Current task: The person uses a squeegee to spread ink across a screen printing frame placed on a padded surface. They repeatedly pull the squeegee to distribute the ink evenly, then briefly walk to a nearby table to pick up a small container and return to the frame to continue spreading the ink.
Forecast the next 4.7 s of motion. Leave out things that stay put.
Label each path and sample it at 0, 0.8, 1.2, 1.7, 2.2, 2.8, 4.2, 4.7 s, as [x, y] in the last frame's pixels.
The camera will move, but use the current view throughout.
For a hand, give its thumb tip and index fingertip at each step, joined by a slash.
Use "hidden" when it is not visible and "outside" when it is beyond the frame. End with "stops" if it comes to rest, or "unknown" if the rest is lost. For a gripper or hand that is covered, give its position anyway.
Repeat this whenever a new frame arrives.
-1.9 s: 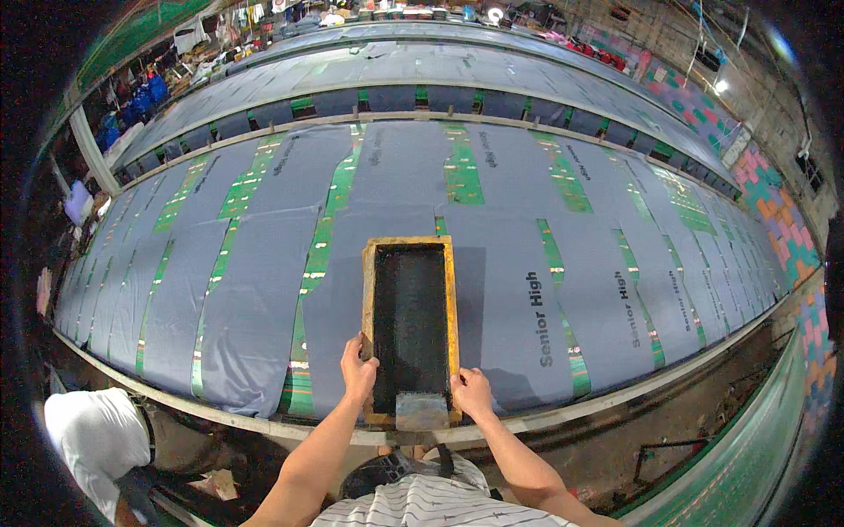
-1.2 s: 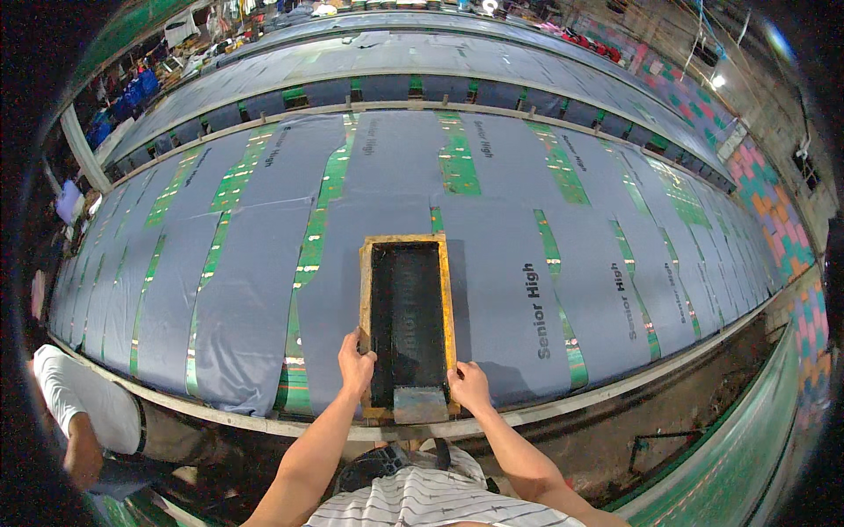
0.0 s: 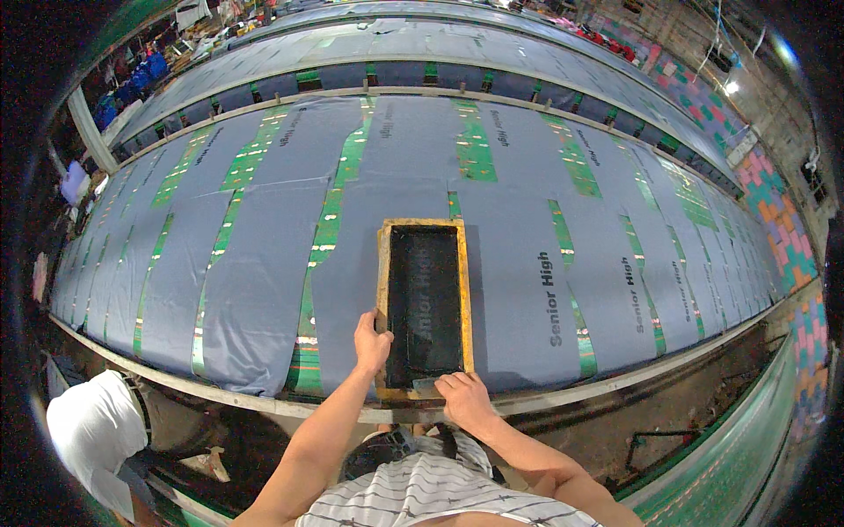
small gray squeegee: [437, 387] [430, 310] [431, 254] [432, 241] [433, 293] [434, 384] [431, 392] [431, 392]
right hand: [445, 399]/[442, 389] [439, 314]/[432, 301] [440, 256]/[432, 245] [435, 238]/[434, 232] [435, 292]/[435, 287] [438, 402]/[433, 382] [471, 350]/[469, 357] [472, 352]/[473, 361]

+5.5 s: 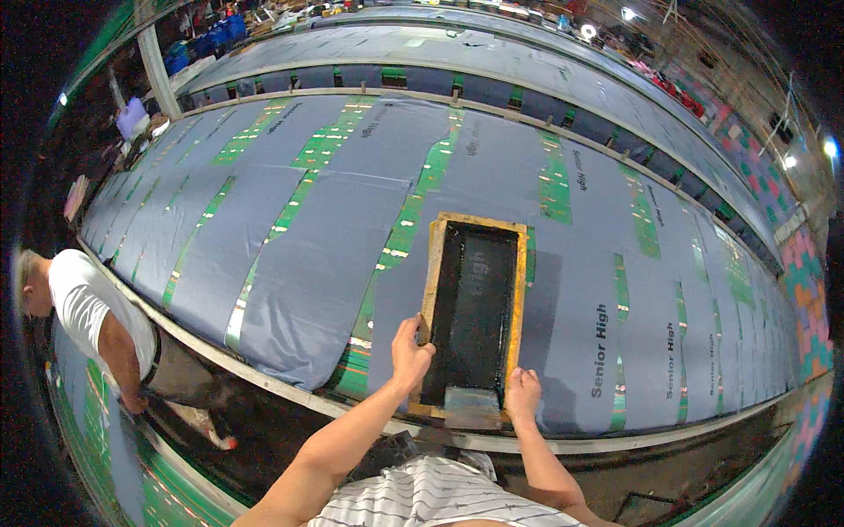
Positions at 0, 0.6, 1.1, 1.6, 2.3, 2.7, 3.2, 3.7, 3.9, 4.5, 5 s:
yellow wooden screen printing frame: [472, 316] [409, 313] [351, 290] [292, 268] [301, 282] [306, 288] [313, 289] [343, 291] [347, 297] stops
left hand: [428, 346]/[419, 316] [363, 334]/[361, 303] [307, 315]/[296, 279] [250, 295]/[240, 266] [261, 306]/[252, 275] [266, 311]/[258, 280] [271, 312]/[262, 280] [303, 311]/[295, 279] [306, 317]/[305, 291] stops
right hand: [514, 370]/[512, 380] [444, 377]/[444, 383] [398, 358]/[402, 350] [356, 370]/[360, 381] [356, 368]/[360, 374] [361, 369]/[366, 376] [366, 366]/[375, 370] [374, 353]/[383, 343] [376, 364]/[384, 351] [372, 372]/[381, 357] [371, 371]/[381, 355]

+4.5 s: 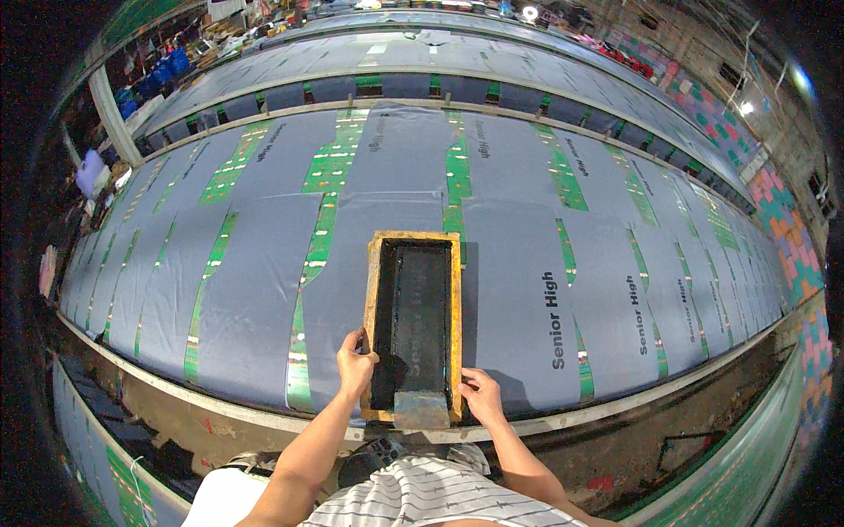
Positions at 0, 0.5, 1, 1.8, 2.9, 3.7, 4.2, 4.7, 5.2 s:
small gray squeegee: [421, 410] [421, 410] [421, 410] [417, 408] [418, 401] [421, 279] [420, 264] [422, 254] [418, 255]
right hand: [458, 387]/[461, 370] [455, 386]/[460, 368] [457, 386]/[461, 369] [428, 436]/[429, 408] [430, 417]/[422, 400] [430, 291]/[424, 276] [430, 276]/[424, 262] [426, 257]/[430, 250] [425, 262]/[422, 253]

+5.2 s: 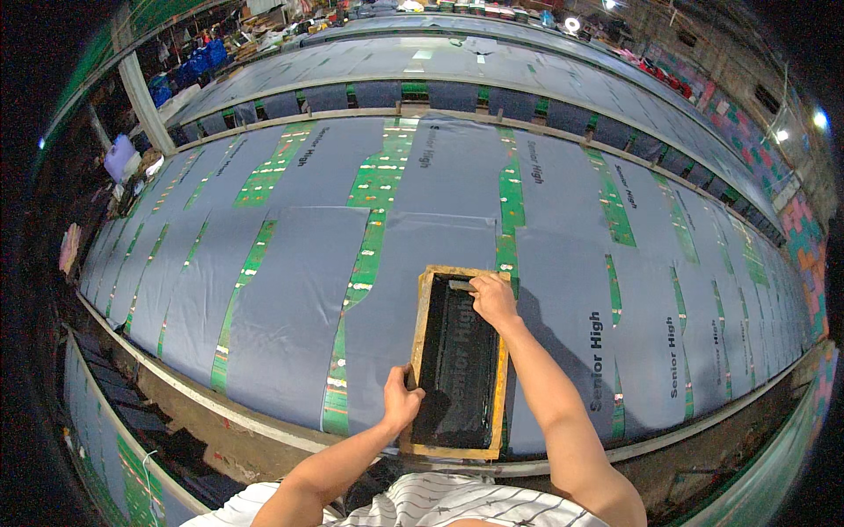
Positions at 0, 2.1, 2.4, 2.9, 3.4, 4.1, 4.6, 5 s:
yellow wooden screen printing frame: [459, 361] [460, 361] [464, 358] [462, 358] [465, 354] [399, 340] [279, 336] [278, 330]
small gray squeegee: [468, 286] [462, 447] stops
left hand: [419, 389]/[409, 368] [419, 392]/[410, 369] [422, 390]/[411, 367] [420, 389]/[411, 365] [418, 392]/[411, 365] [356, 375]/[348, 346] [249, 360]/[245, 335] [247, 352]/[246, 326]
right hand: [475, 293]/[473, 283] [464, 469]/[463, 446] [494, 416]/[502, 404] [503, 401]/[505, 404] [507, 405]/[507, 406] [446, 394]/[451, 391] [311, 385]/[319, 382] [301, 380]/[311, 380]

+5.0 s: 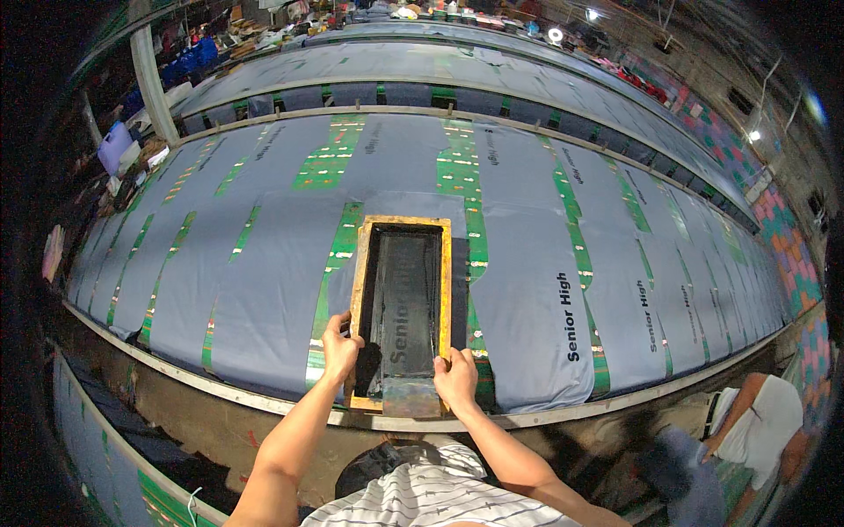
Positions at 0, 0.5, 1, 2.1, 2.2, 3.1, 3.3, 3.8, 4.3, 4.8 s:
yellow wooden screen printing frame: [402, 311] [431, 308] [436, 318] stops
small gray squeegee: [411, 398] [411, 398] [411, 398] [411, 398] [449, 396] [446, 390] [446, 394] [446, 331] [446, 262] [447, 250]
left hand: [360, 341]/[351, 313] [391, 337]/[380, 311] [395, 345]/[387, 320] [401, 346]/[390, 323] stops
right hand: [436, 359]/[445, 358] [464, 352]/[471, 350] [471, 362]/[478, 356] [466, 377]/[472, 363] [452, 405]/[454, 385] [451, 404]/[451, 396] [450, 409]/[445, 392] [453, 343]/[445, 328] [451, 273]/[449, 266] [450, 250]/[452, 244]

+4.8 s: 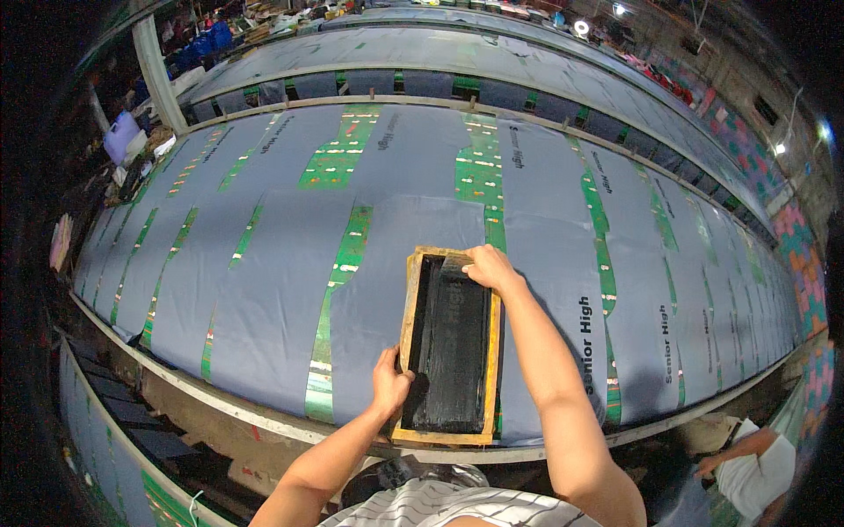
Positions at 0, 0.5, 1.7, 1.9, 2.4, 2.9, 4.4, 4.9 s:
yellow wooden screen printing frame: [451, 344] [448, 344] [450, 344] [450, 343] [448, 342] [452, 334] [298, 322] [300, 322]
small gray squeegee: [463, 266] [464, 263] [449, 425] stops
left hand: [409, 373]/[401, 344] [409, 374]/[401, 344] [410, 368]/[401, 339] [409, 367]/[399, 337] [406, 365]/[396, 339] [404, 371]/[393, 337] [264, 344]/[262, 317] [265, 345]/[263, 318]
right hand: [466, 267]/[469, 259] [467, 269]/[469, 266] [451, 439]/[448, 425] [448, 444]/[449, 424] [482, 392]/[489, 388] [485, 391]/[492, 393] [321, 371]/[335, 380] [325, 373]/[339, 383]

